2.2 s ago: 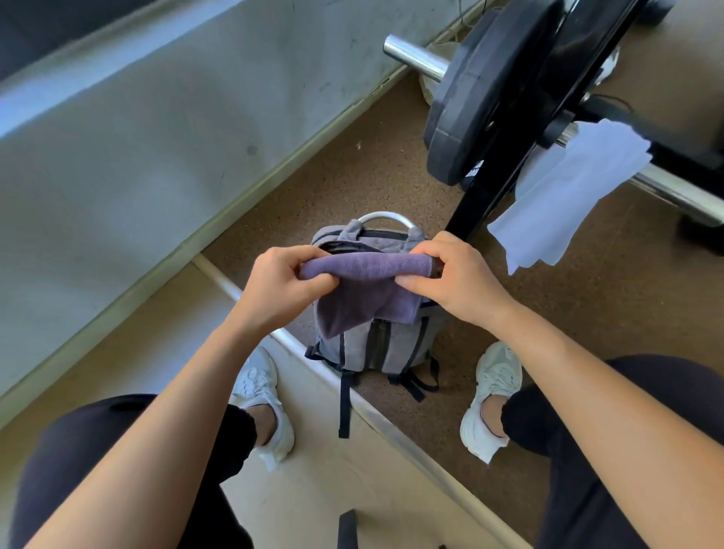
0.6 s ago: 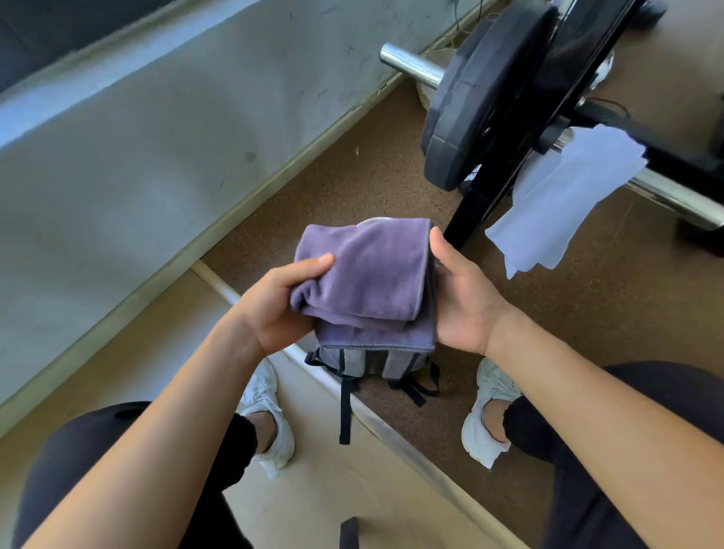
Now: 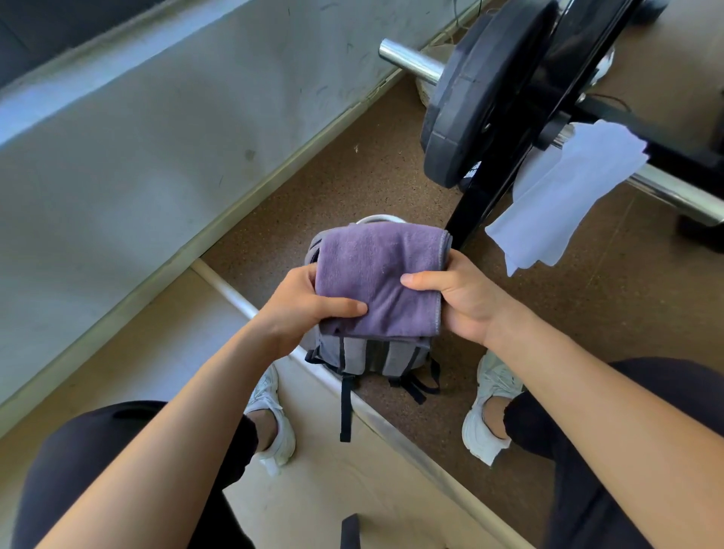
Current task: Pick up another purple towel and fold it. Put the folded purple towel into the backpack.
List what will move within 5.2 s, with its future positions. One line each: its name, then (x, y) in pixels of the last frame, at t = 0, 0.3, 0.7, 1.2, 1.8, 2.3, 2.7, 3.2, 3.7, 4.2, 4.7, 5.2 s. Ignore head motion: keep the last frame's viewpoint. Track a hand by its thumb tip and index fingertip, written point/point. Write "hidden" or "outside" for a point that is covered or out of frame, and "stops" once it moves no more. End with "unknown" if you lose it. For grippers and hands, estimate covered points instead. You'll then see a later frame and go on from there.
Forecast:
purple towel: (380, 280) (386, 281) (373, 276) (375, 284) (375, 271) (424, 252) (391, 308) (385, 338) (376, 350) (365, 347) (375, 341) (412, 328)
gray backpack: (373, 349) (373, 349) (373, 349) (373, 349) (373, 349) (378, 295) (370, 306) (362, 319) (368, 327) (371, 327) (372, 321) (385, 307)
left hand: (366, 316)/(355, 290) (360, 295)/(366, 283) (345, 282)/(347, 249) (316, 248)/(338, 262) (359, 275)/(349, 251) (382, 336)/(377, 308) (349, 359)/(371, 344) (353, 381)/(370, 364) (344, 371)/(367, 364) (343, 354)/(341, 348) (349, 334)/(356, 324) (383, 323)/(385, 322)
right hand: (398, 280)/(388, 251) (404, 277)/(392, 249) (407, 289)/(391, 247) (411, 287)/(402, 286) (415, 270)/(396, 253) (443, 261)/(448, 237) (416, 314)/(410, 296) (410, 351)/(406, 339) (395, 360)/(405, 352) (390, 365)/(376, 357) (400, 359)/(387, 351) (516, 239)/(524, 232)

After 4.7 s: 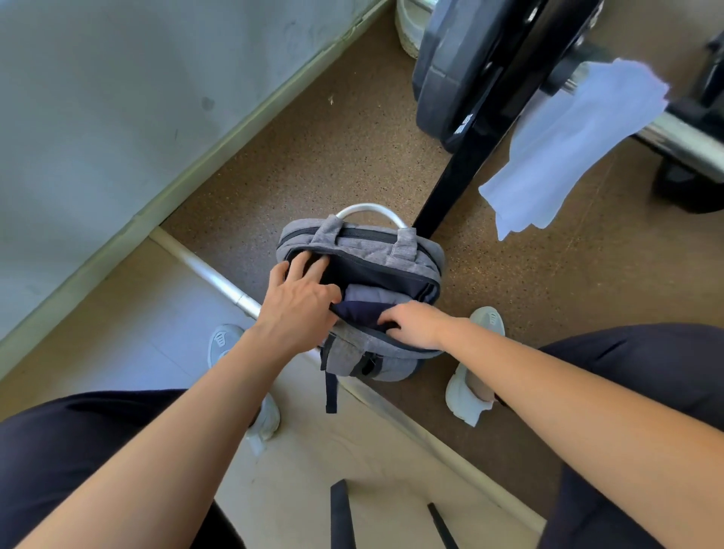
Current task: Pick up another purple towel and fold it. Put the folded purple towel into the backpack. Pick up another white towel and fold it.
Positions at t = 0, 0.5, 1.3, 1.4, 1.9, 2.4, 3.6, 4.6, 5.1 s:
purple towel: (362, 314) (404, 300) (404, 300) hidden hidden hidden hidden hidden hidden
white towel: (569, 145) (568, 145) (538, 174) (546, 178) (359, 326) (341, 301) (370, 364) (377, 430) (381, 412)
gray backpack: (362, 294) (373, 278) (361, 276) stops
left hand: (335, 307)/(341, 296) (372, 295)/(373, 293) (451, 252)/(455, 236) (451, 265)/(450, 253) (361, 297)/(376, 305) (334, 265)/(349, 269) (240, 344)/(269, 351) (300, 381)/(319, 391) (335, 383)/(358, 369)
right hand: (389, 330)/(374, 322) (517, 199)/(525, 192) (491, 235)/(489, 221) (456, 264)/(448, 259) (395, 297)/(373, 271) (374, 285)/(368, 276) (491, 363)/(490, 374) (458, 376)/(433, 380) (424, 447)/(394, 388)

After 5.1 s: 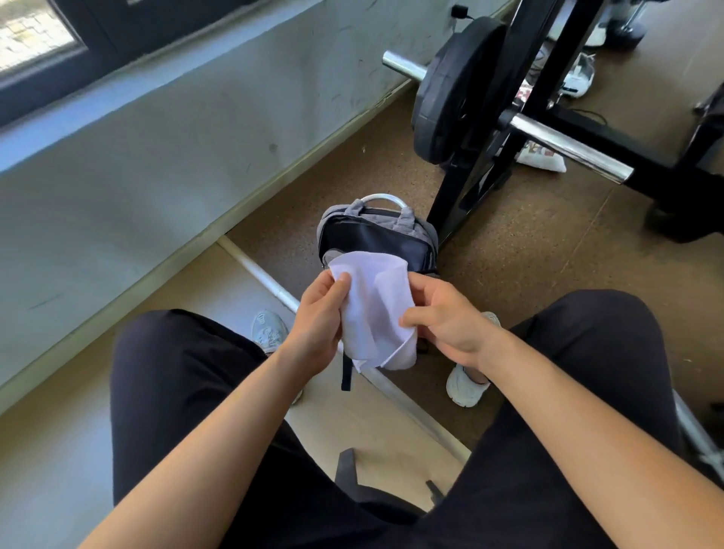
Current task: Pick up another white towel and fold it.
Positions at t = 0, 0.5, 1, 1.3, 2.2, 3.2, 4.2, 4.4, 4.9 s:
white towel: (374, 308) (394, 264) (385, 285) (375, 297) (389, 314) (410, 303) (385, 274) (381, 278) (381, 238)
left hand: (346, 274)/(361, 271) (382, 263)/(393, 241) (381, 267)/(383, 252) (374, 278)/(372, 270) (384, 286)/(388, 285) (380, 318)/(354, 329) (303, 245)/(311, 246) (299, 247)/(304, 251) (305, 188)/(311, 188)
right hand: (397, 317)/(381, 281) (403, 256)/(450, 205) (405, 260)/(398, 228) (381, 277)/(379, 272) (389, 272)/(390, 275) (418, 245)/(411, 257) (468, 249)/(460, 240) (466, 254)/(456, 250) (468, 196)/(458, 200)

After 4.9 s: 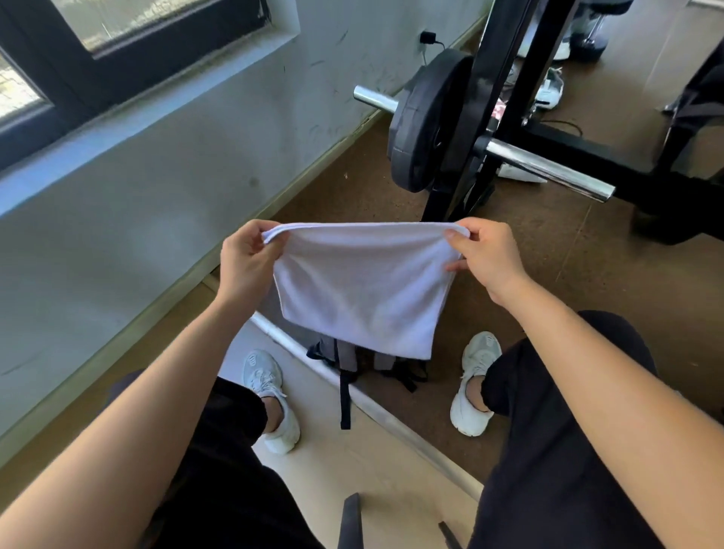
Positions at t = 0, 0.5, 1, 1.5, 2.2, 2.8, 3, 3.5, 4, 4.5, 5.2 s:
white towel: (364, 281) (365, 274) (358, 300) (363, 310) (369, 310) (372, 306) (361, 280) (341, 271) (361, 233) (364, 220) (359, 223)
left hand: (281, 235)/(286, 235) (294, 237)/(302, 232) (283, 301)/(291, 302) (300, 345)/(307, 341) (354, 308)/(367, 276) (327, 307)/(311, 301) (302, 254)/(291, 265) (301, 216)/(289, 229) (353, 227)/(348, 222) (376, 246)/(378, 242) (343, 220)/(353, 229)
right hand: (451, 230)/(440, 235) (430, 231)/(425, 227) (435, 310)/(426, 306) (421, 347)/(416, 343) (387, 305)/(384, 278) (395, 293)/(414, 297) (400, 267)/(413, 276) (380, 297)/(354, 260) (362, 240)/(359, 218) (369, 225)/(366, 213) (382, 234)/(371, 196)

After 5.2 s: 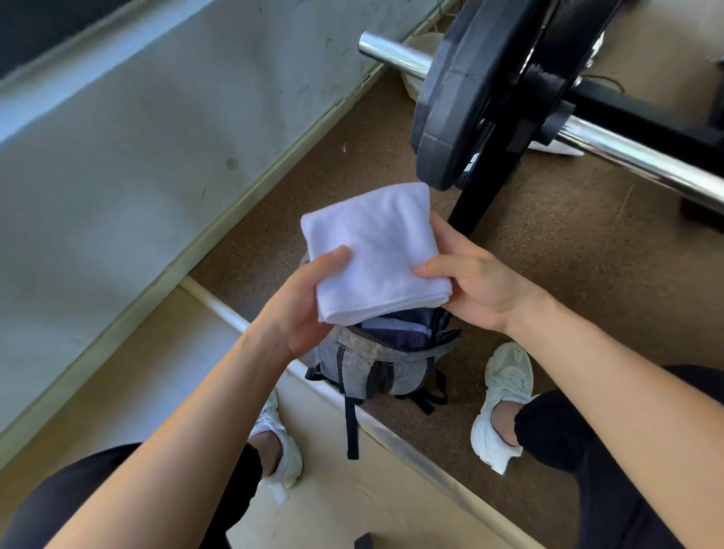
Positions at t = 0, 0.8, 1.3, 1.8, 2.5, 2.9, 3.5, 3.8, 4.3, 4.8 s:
white towel: (376, 251) (374, 269) (378, 268) (380, 294) (399, 301) (379, 338) (377, 337) (379, 332) (377, 331) (383, 327)
gray backpack: (381, 343) (381, 343) (381, 343) (381, 343) (371, 329) (367, 334) (365, 340) (367, 340) stops
left hand: (353, 252)/(364, 252) (355, 272)/(348, 246) (346, 279)/(353, 256) (367, 289)/(367, 285) (359, 359)/(354, 358) (363, 380)/(343, 400) (350, 380)/(354, 306) (350, 387)/(355, 308) (357, 387)/(358, 306) (355, 384)/(357, 306)
right hand: (411, 273)/(393, 212) (403, 282)/(392, 235) (419, 273)/(405, 234) (418, 285)/(401, 283) (438, 297)/(419, 292) (411, 334)/(391, 328) (412, 337)/(394, 327) (402, 337)/(396, 330) (396, 355)/(393, 331) (389, 372)/(391, 320)

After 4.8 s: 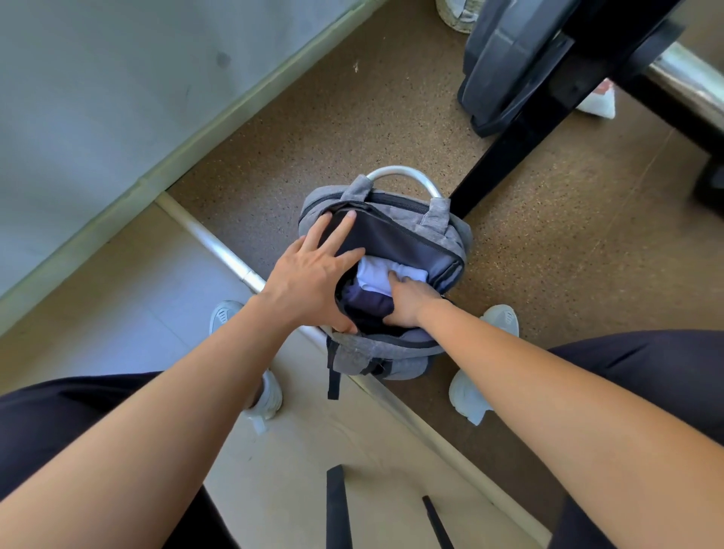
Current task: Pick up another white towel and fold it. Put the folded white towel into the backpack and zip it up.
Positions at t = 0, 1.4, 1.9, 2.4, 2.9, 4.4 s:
white towel: (387, 274) (417, 260) (417, 260) (417, 260) hidden hidden
gray backpack: (385, 280) (384, 272) (386, 267) (386, 259) (397, 248) (387, 259)
left hand: (356, 329)/(365, 247) (307, 283)/(309, 279) (320, 269)/(312, 274) (305, 266)/(303, 267) (298, 213)/(302, 219) (306, 255)/(300, 248)
right hand: (385, 321)/(392, 268) (417, 331)/(426, 332) (431, 299)/(449, 301) (430, 282)/(438, 284) (418, 239)/(423, 247) (321, 230)/(313, 234)

